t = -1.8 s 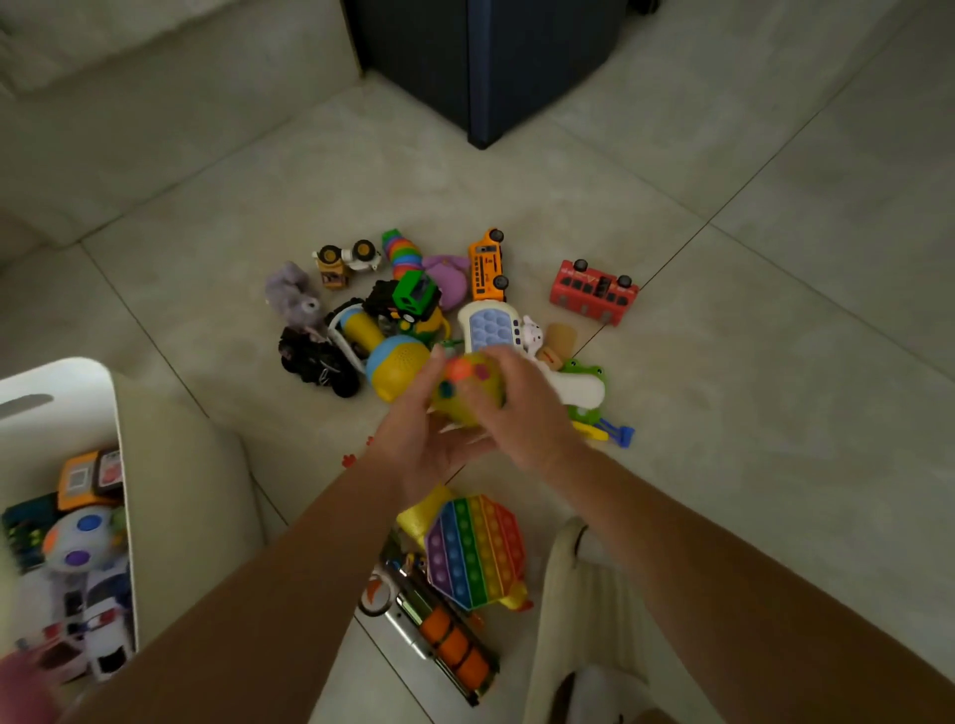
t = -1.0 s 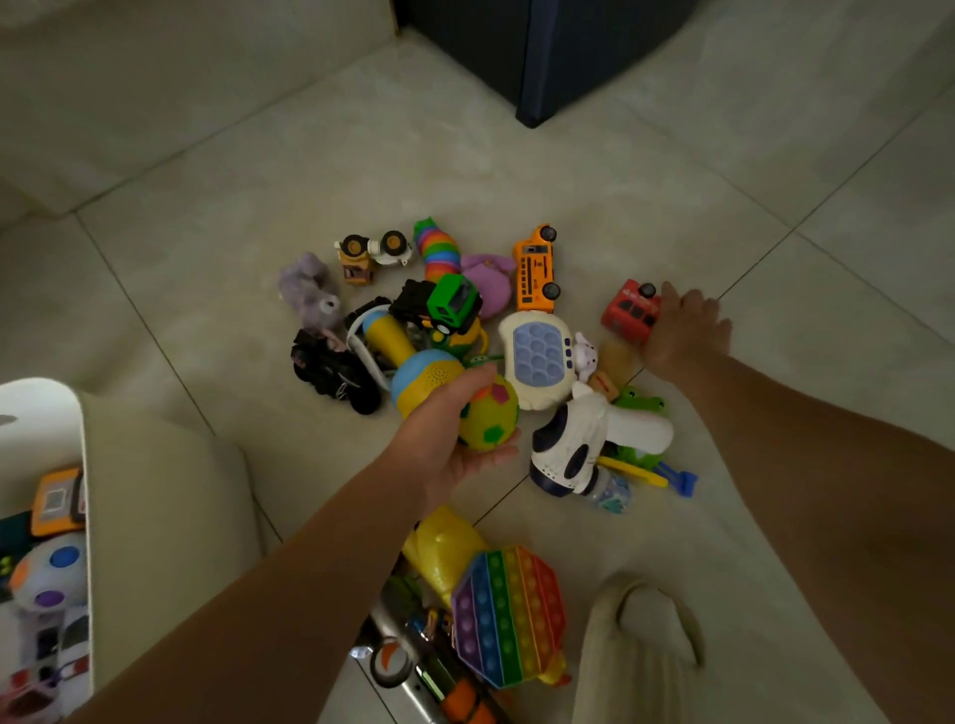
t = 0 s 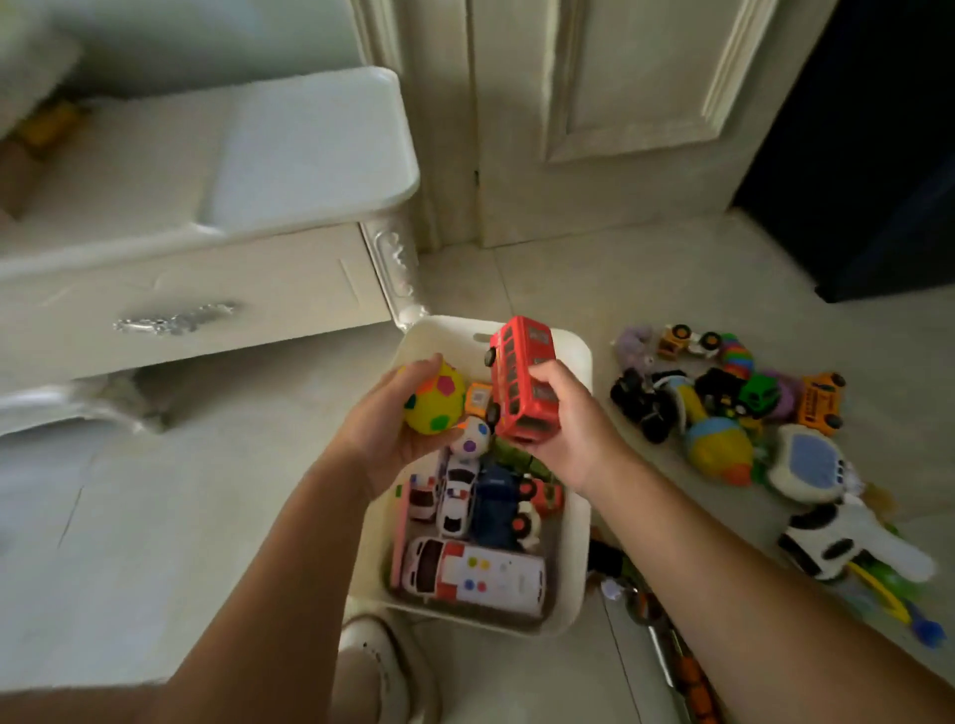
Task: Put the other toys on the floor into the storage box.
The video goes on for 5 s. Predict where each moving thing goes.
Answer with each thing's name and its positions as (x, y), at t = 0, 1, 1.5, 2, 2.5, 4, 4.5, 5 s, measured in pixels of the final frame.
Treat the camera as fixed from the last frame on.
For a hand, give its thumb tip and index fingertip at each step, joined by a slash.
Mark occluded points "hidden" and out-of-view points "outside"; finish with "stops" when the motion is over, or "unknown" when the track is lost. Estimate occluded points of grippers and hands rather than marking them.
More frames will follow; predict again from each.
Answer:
yellow spotted soccer ball: (434, 399) (401, 424) (409, 457) (513, 504) (459, 425) (472, 393) stops
red double-decker bus: (524, 379) (403, 542) stops
silver and orange toy gun: (664, 634) (664, 634) (664, 634) (664, 634) (664, 634) (664, 634) (671, 635) (678, 610)
rainbow octagon pop-it: (743, 621) (743, 621) (743, 621) (743, 621) (743, 621) (743, 621) (726, 593) (754, 575)
left hand: (441, 362)/(451, 373) (400, 387)/(406, 400) (417, 418)/(422, 437) (448, 504)/(447, 491) (450, 491)/(466, 488) (678, 531)/(698, 520) (666, 604)/(654, 604) (669, 586)/(668, 592)
right hand: (524, 373)/(507, 372) (387, 534)/(424, 504) (448, 436)/(439, 460) (511, 518)/(501, 480) (458, 400)/(465, 409) (741, 518)/(719, 506) (688, 607)/(745, 579) (793, 571)/(784, 569)

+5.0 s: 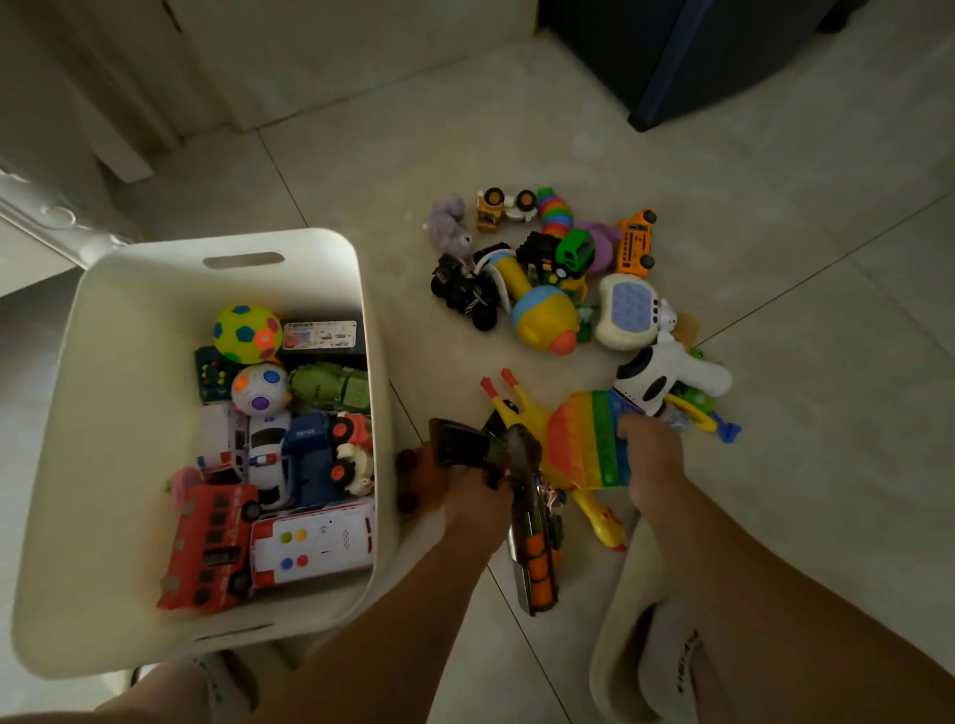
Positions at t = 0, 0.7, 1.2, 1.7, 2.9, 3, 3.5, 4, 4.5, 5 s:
silver and orange toy gun: (524, 500) (485, 493) (494, 462) (196, 421) (350, 418) stops
rainbow octagon pop-it: (591, 440) (541, 486) (577, 407) (350, 338) (301, 365) (266, 408) (217, 452) (288, 450) (235, 415) (190, 363)
yellow rubber chicken: (540, 440) (521, 432) (598, 507) (222, 268) (321, 469) (295, 493) (144, 428) (179, 424) (173, 425) (183, 436)
left hand: (511, 482)/(512, 487) (473, 478)/(478, 473) (481, 408)/(478, 400) (177, 369)/(211, 360) (286, 396)/(305, 410) (203, 389)/(242, 408) (37, 399)/(97, 389) (165, 522)/(184, 450) (167, 518)/(177, 457) (195, 492)/(188, 421)
right hand: (621, 427)/(613, 428) (554, 486)/(564, 485) (585, 416)/(574, 415) (361, 364)/(342, 354) (309, 401)/(289, 372) (280, 429)/(269, 407) (233, 467)/(241, 442) (278, 463)/(297, 443) (227, 419)/(222, 401) (188, 369)/(216, 328)

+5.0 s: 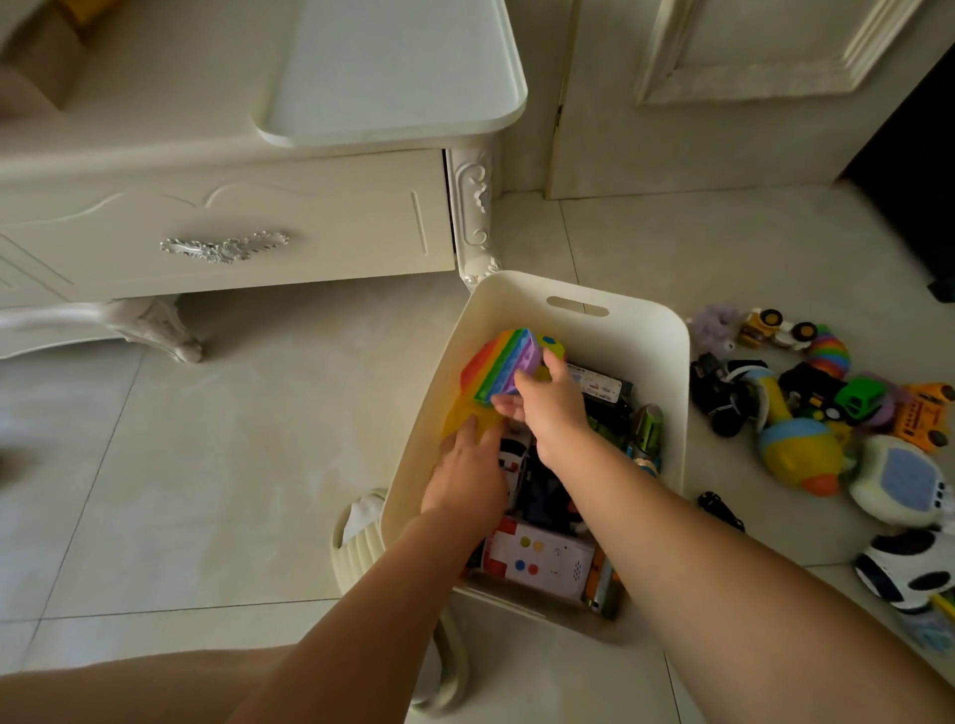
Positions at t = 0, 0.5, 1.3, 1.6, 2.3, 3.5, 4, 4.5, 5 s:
yellow and blue animal rattle: (797, 448) (797, 448) (798, 441) (777, 434) (858, 496) (805, 437) (844, 399) (574, 362) (538, 451)
white and blue push-bubble game: (901, 481) (901, 481) (901, 481) (901, 481) (901, 481) (849, 461) (847, 472) (829, 331) (613, 397)
left hand: (492, 471)/(501, 413) (523, 451)/(528, 405) (760, 481)/(767, 453) (742, 471)/(744, 446) (775, 504)/(808, 439) (808, 489)/(793, 490) (844, 469)/(819, 479) (574, 395)/(562, 425) (533, 486)/(513, 481)
right hand: (521, 375)/(540, 350) (555, 374)/(553, 349) (795, 453)/(835, 448) (759, 447)/(826, 425) (891, 496)/(878, 447) (835, 487)/(879, 455) (851, 490)/(867, 480) (802, 368)/(833, 333) (599, 413)/(620, 412)

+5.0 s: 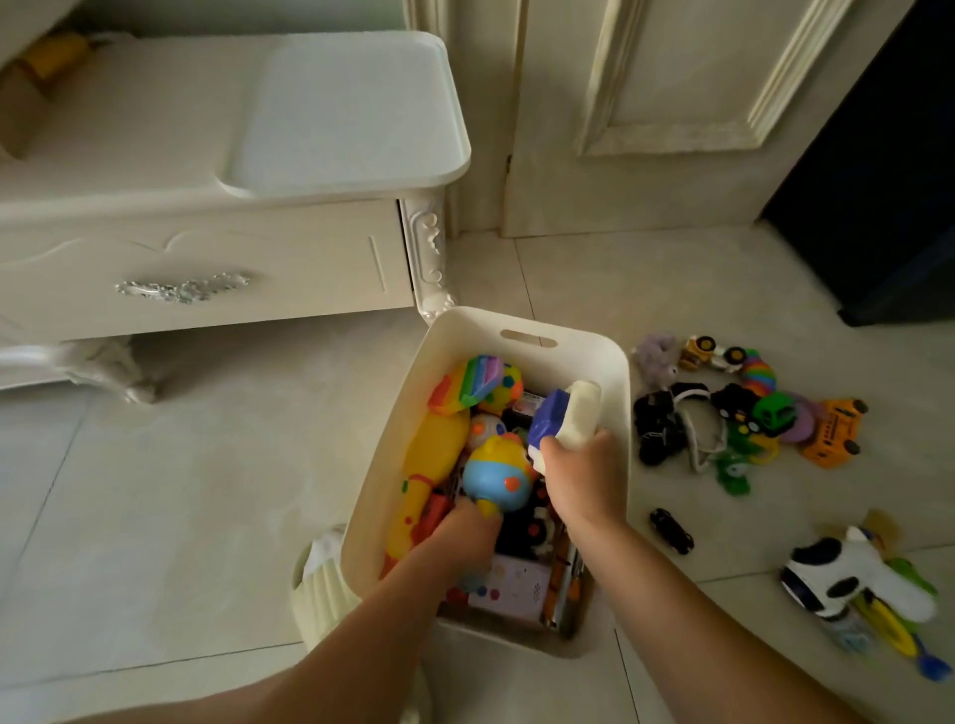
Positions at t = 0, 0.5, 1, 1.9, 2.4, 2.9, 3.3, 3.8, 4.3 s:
yellow and blue animal rattle: (497, 478) (487, 474) (480, 477) (480, 480) (479, 481) (480, 472) (466, 486) stops
white and blue push-bubble game: (563, 422) (551, 424) (537, 477) (537, 432) (554, 389) (533, 402) stops
green and black toy truck: (758, 411) (758, 411) (758, 411) (758, 411) (758, 411) (758, 411) (758, 411) (758, 411) (774, 392)
left hand: (492, 512)/(474, 509) (487, 514)/(463, 501) (486, 525)/(442, 489) (476, 526)/(452, 512) (476, 522)/(451, 506) (482, 490)/(456, 492) (562, 406)/(547, 399) (750, 437)/(742, 403) (745, 378)/(733, 402)
right hand: (550, 438)/(570, 437) (531, 446)/(567, 437) (512, 481)/(550, 458) (530, 431)/(555, 401) (541, 430)/(530, 380) (547, 431)/(524, 371) (626, 380)/(604, 355) (783, 448)/(805, 424) (767, 400)/(787, 384)

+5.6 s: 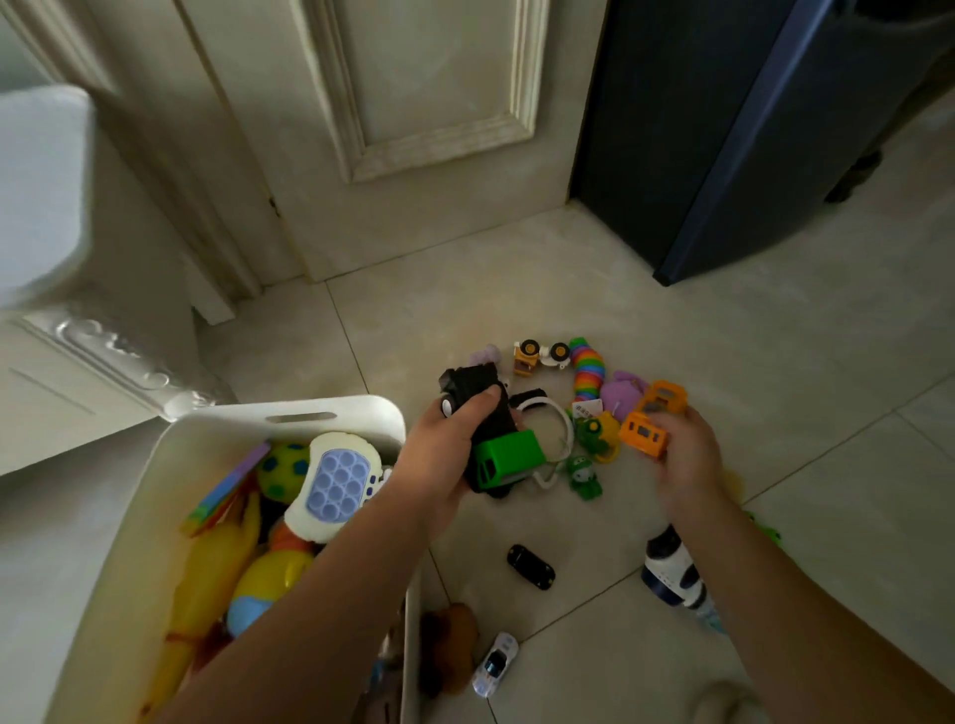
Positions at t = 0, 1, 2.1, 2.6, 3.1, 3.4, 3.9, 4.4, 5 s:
yellow and blue animal rattle: (266, 600) (266, 600) (275, 603) (284, 591) (280, 593) (267, 605) stops
green and black toy truck: (492, 433) (148, 655) outside outside outside outside stops
orange school bus: (652, 418) (308, 611) (339, 590) stops
small black and yellow toy car: (530, 566) (530, 566) (530, 566) (530, 566) (530, 566) (530, 566) (530, 566) (525, 565) (614, 574)
left hand: (496, 396)/(496, 395) (157, 600)/(171, 608) (198, 656)/(207, 683) (228, 666)/(244, 661) (223, 657)/(250, 642) (212, 654)/(244, 646) (387, 527)/(409, 516) (503, 619)/(491, 588) (490, 663)/(487, 629)
right hand: (650, 412)/(650, 399) (268, 662)/(325, 593) outside outside (265, 722)/(282, 639) (234, 678)/(258, 613) (510, 505)/(496, 494) (540, 596)/(523, 543) (589, 583)/(603, 576)

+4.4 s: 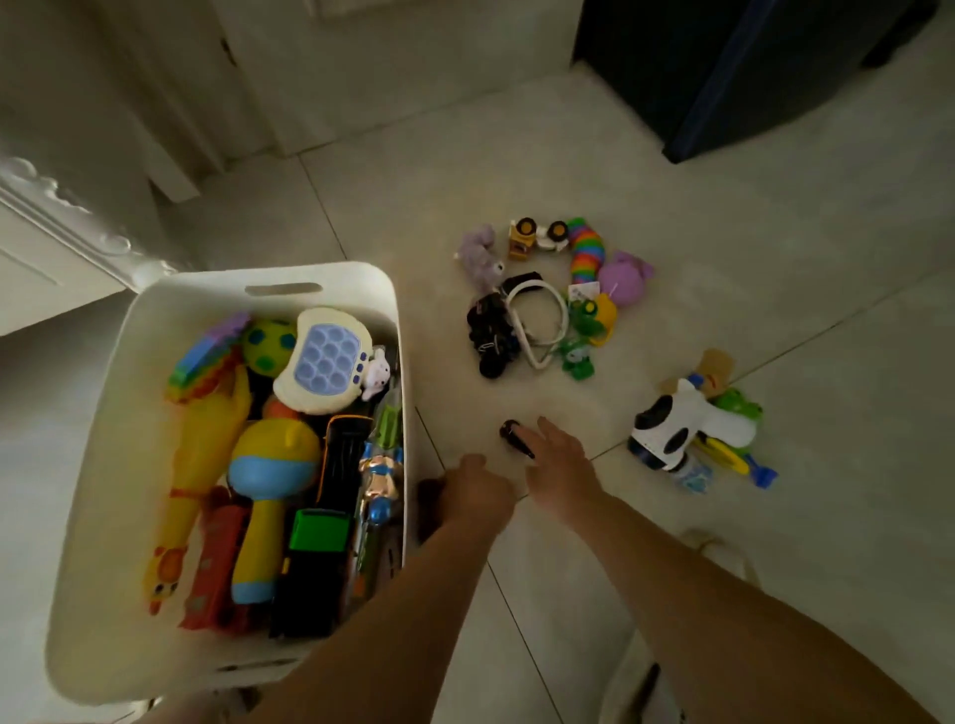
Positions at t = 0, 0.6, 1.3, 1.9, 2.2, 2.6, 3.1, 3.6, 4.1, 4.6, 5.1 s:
small white toy car: hidden hidden (557, 486) (569, 449) (421, 382) (14, 489) outside (26, 518) (62, 508) (144, 465) (214, 407)
small black and yellow toy car: (518, 437) (603, 442) hidden hidden (597, 334) (293, 460) (268, 547) (305, 562) (269, 563) (295, 431) (264, 394)
white and navy bubble gun: (682, 425) (682, 425) (685, 422) (623, 395) (536, 315) (210, 399) (193, 559) (237, 572) (222, 571) (234, 570) (234, 570)
left hand: (498, 480)/(486, 457) (485, 517)/(482, 492) (564, 499)/(555, 485) (579, 448)/(567, 415) (462, 380)/(441, 332) (81, 459)/(88, 453) (24, 486)/(40, 465) (67, 476)/(83, 450) (94, 471)/(109, 442) (182, 440)/(172, 425) (224, 427)/(218, 381)
right hand: (532, 461)/(517, 417) (579, 451)/(592, 444) (645, 407)/(698, 434) (612, 383)/(633, 395) (535, 311)/(575, 321) (207, 389)/(256, 385) (212, 555)/(203, 535) (197, 572)/(246, 501) (171, 555)/(206, 502) (268, 435)/(273, 397) (283, 407)/(258, 362)

